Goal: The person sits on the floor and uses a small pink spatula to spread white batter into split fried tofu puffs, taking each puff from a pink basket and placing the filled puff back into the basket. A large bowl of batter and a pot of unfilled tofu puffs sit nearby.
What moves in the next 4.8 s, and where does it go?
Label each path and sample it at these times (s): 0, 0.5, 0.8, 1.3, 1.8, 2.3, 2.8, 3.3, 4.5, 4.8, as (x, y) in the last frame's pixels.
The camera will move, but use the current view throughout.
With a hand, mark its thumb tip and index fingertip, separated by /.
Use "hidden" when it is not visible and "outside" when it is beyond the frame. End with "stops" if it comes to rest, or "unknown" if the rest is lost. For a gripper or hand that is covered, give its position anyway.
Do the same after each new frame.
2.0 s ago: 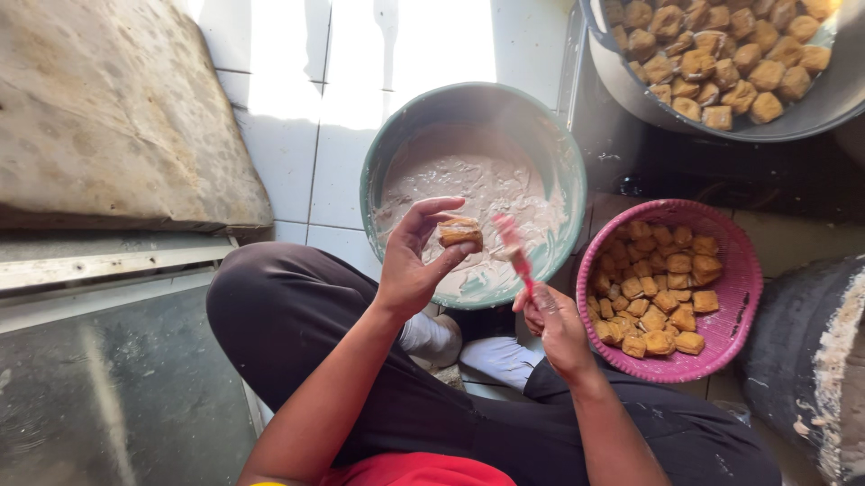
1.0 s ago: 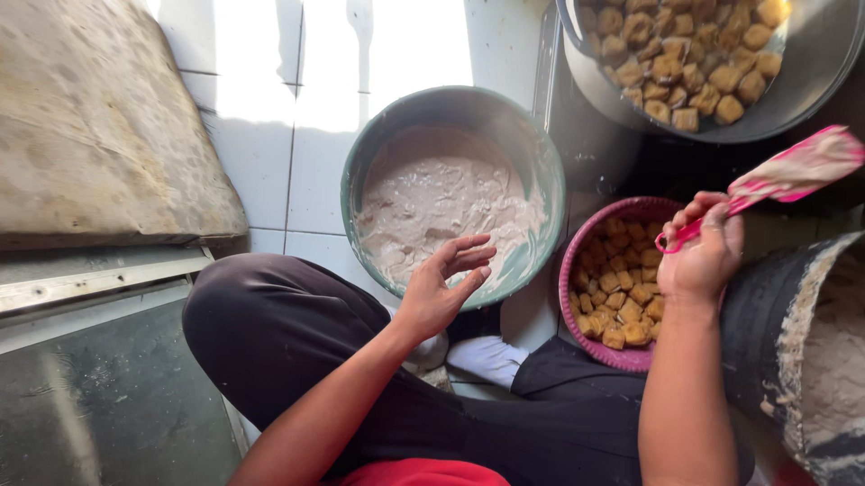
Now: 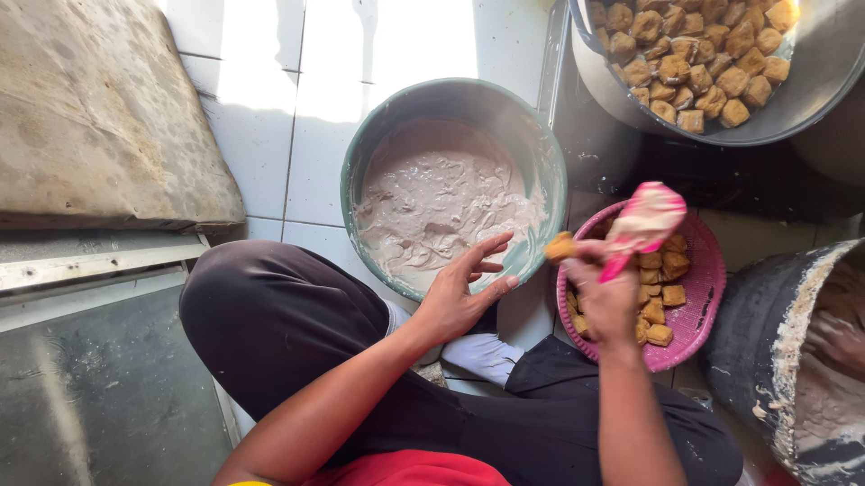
small pink spatula: (635, 235) (573, 243) (575, 241) (500, 264) (494, 262) (523, 253) (533, 243) (512, 267) (777, 110) (690, 240)
fried tofu puff: (560, 247) (496, 261) (495, 266) (473, 255) (488, 247) (486, 250) (449, 233) (466, 251) hidden hidden
left hand: (508, 284)/(504, 242) (475, 253)/(486, 250) (484, 265)/(491, 253) (472, 243)/(472, 244) (481, 265)/(476, 224) (484, 274)/(474, 207) (462, 244)/(447, 206) (471, 257)/(458, 200) (488, 274)/(481, 229) (493, 276)/(493, 242)
right hand: (567, 264)/(572, 250) (506, 270)/(508, 258) (507, 273)/(512, 261) (512, 284)/(481, 295) (506, 274)/(499, 275) (524, 272)/(527, 274) (536, 263)/(535, 267) (521, 292)/(516, 294) (713, 134)/(696, 119) (634, 239)/(638, 236)

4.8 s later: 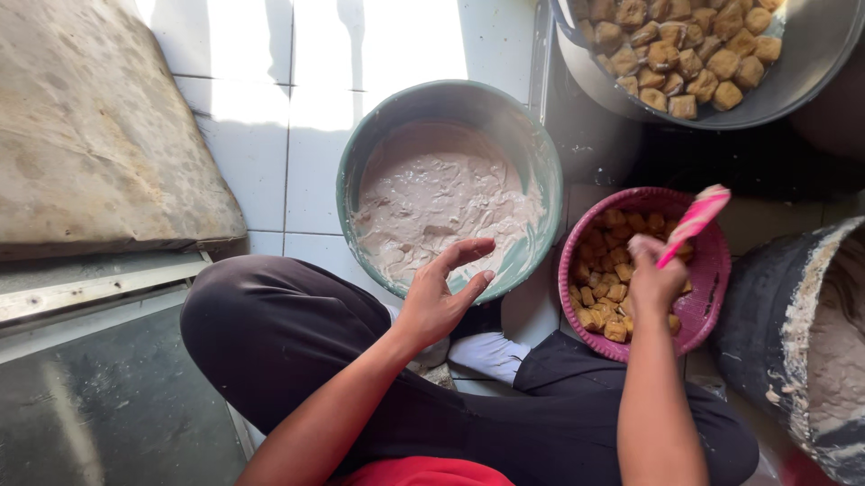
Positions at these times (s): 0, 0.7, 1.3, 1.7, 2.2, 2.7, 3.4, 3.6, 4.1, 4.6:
small pink spatula: (691, 227) (657, 248) (669, 244) (545, 236) (478, 239) (473, 260) (528, 220) (521, 217) (519, 220) (492, 250)
fried tofu puff: hidden hidden (626, 268) (481, 265) (436, 238) (430, 245) (479, 269) (475, 273) (465, 262) (463, 243)
left hand: (490, 276)/(489, 242) (492, 274)/(492, 249) (491, 275)/(494, 249) (490, 267)/(495, 261) (437, 244)/(429, 224) (428, 241)/(445, 224) (466, 262)/(479, 252) (477, 266)/(484, 264) (461, 255)/(469, 252) (461, 249)/(463, 224)
right hand: (634, 229)/(638, 226) (617, 263)/(625, 262) (623, 262)/(634, 259) (501, 287)/(505, 270) (497, 254)/(500, 252) (485, 280)/(477, 275) (501, 261)/(502, 256) (491, 263)/(492, 262) (495, 260)/(493, 257) (514, 276)/(502, 272)

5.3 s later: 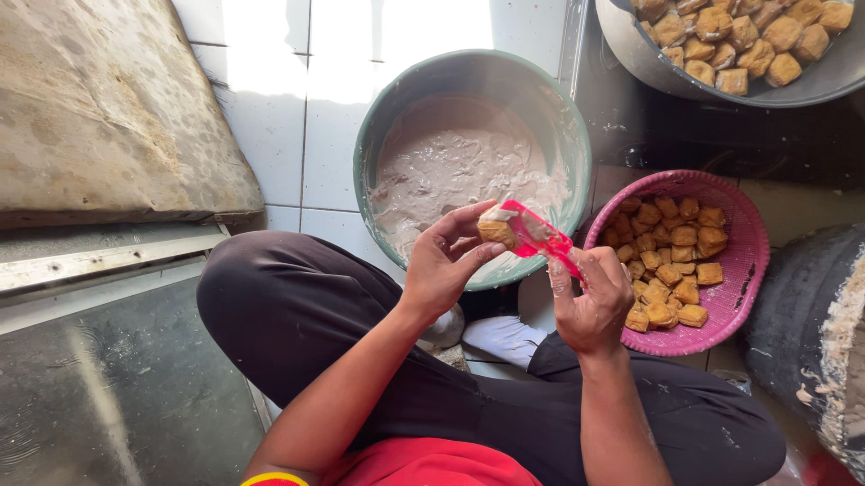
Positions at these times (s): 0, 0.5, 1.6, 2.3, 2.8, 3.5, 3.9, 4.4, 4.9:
small pink spatula: (542, 238) (549, 241) (676, 251) (714, 239) (693, 224) (604, 230) (598, 224) (542, 245) (560, 233)
fried tofu puff: (497, 229) (467, 214) (610, 145) hidden hidden hidden hidden hidden hidden
fried tofu puff: hidden hidden hidden hidden (632, 228) (543, 244) (535, 256) (514, 231) (541, 230)
left hand: (500, 249)/(493, 202) (468, 226)/(456, 200) (607, 161)/(614, 146) (457, 207)/(465, 191) (518, 244)/(531, 225) (521, 242)/(522, 244) (514, 253)/(538, 242) (516, 231)/(517, 220) (520, 251)/(534, 208)
right hand: (553, 259)/(561, 250) (566, 260)/(570, 254) (645, 281)/(633, 273) (664, 237)/(675, 234) (643, 232)/(647, 229) (549, 256)/(554, 244) (557, 260)/(558, 247) (548, 269)/(519, 274) (564, 257)/(551, 256)

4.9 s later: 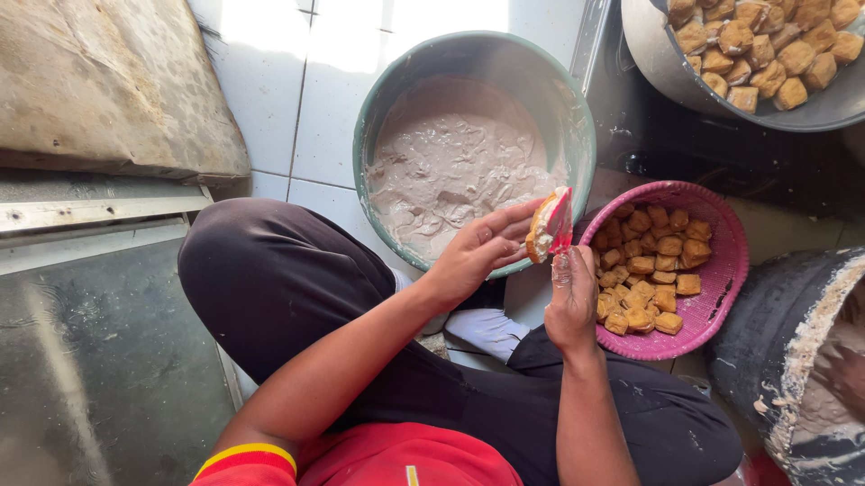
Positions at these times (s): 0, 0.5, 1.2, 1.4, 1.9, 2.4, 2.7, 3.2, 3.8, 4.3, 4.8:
small pink spatula: (561, 232) (550, 242) (549, 247) (528, 253) (590, 250) outside (766, 250) (700, 256) (712, 235) (577, 197) (478, 241)
fried tofu puff: (545, 227) (522, 221) (504, 224) (510, 226) (523, 250) hidden hidden hidden hidden hidden hidden
fried tofu puff: hidden hidden hidden hidden hidden hidden hidden hidden (659, 220) (518, 227) (460, 179)
left hand: (522, 247)/(539, 205) (531, 238)/(529, 204) (504, 237)/(512, 210) (509, 240)/(517, 212) (528, 260)/(531, 237) (517, 242)/(525, 226) (517, 240)/(523, 232) (512, 239)/(520, 231) (521, 244)/(531, 235) (511, 216)/(528, 215) (475, 176)/(465, 170)
right hand: (562, 256)/(548, 254) (547, 265)/(549, 268) (561, 272)/(554, 274) (538, 280)/(510, 291) (531, 281)/(541, 253) (842, 117)/(825, 103) (735, 233)/(721, 227) (652, 243)/(663, 231) (667, 205)/(664, 205) (536, 230)/(545, 225) (492, 249)/(489, 243)

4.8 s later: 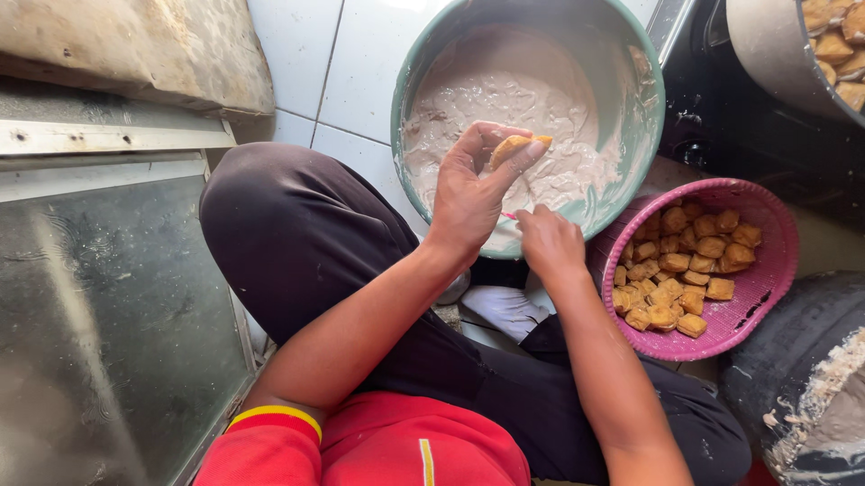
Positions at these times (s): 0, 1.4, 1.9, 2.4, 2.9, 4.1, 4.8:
small pink spatula: (510, 216) (649, 208) (585, 220) (617, 217) (611, 212) outside (731, 259)
fried tofu puff: (518, 151) (570, 240) (558, 194) (592, 205) (564, 179) outside hidden
left hand: (537, 150)/(525, 142) (557, 225)/(564, 219) (555, 197)/(560, 194) (574, 227)/(575, 193) (566, 198)/(568, 164) (579, 235)/(580, 212) (567, 226)/(578, 198)
right hand: (523, 227)/(521, 220) (598, 244)/(604, 236) (593, 247)/(561, 247) (617, 242)/(619, 233) (619, 242)/(624, 234) outside (684, 234)/(695, 232)

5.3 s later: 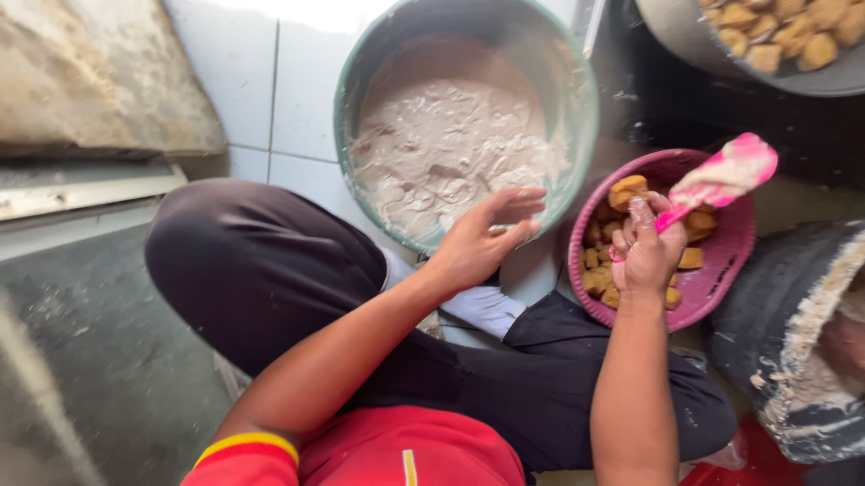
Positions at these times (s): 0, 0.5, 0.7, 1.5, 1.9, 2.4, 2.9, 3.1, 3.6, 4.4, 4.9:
small pink spatula: (703, 192) (467, 172) (454, 206) (567, 193) (586, 194) (516, 193) (547, 208) (549, 200) (536, 223) (649, 159) (793, 192)
fried tofu puff: (629, 193) (395, 142) (397, 145) (502, 233) (519, 239) (492, 185) (505, 189) (488, 174) (486, 194) (599, 179) hidden
left hand: (533, 222)/(538, 190) (396, 147)/(407, 131) (395, 144)/(401, 133) (511, 228)/(504, 211) (517, 242)/(520, 233) (491, 210)/(479, 159) (510, 215)/(511, 177) (496, 198)/(491, 162) (492, 209)/(502, 182) (534, 272)/(543, 191) (513, 237)/(522, 231)
right hand: (635, 198)/(644, 191) (497, 200)/(495, 185) (490, 219)/(488, 219) (522, 238)/(535, 228) (535, 228)/(545, 223) (530, 231)/(515, 226) (549, 232)/(557, 221) (558, 227)/(566, 217) (558, 247)/(560, 236) (600, 197)/(595, 195) (751, 184)/(718, 191)

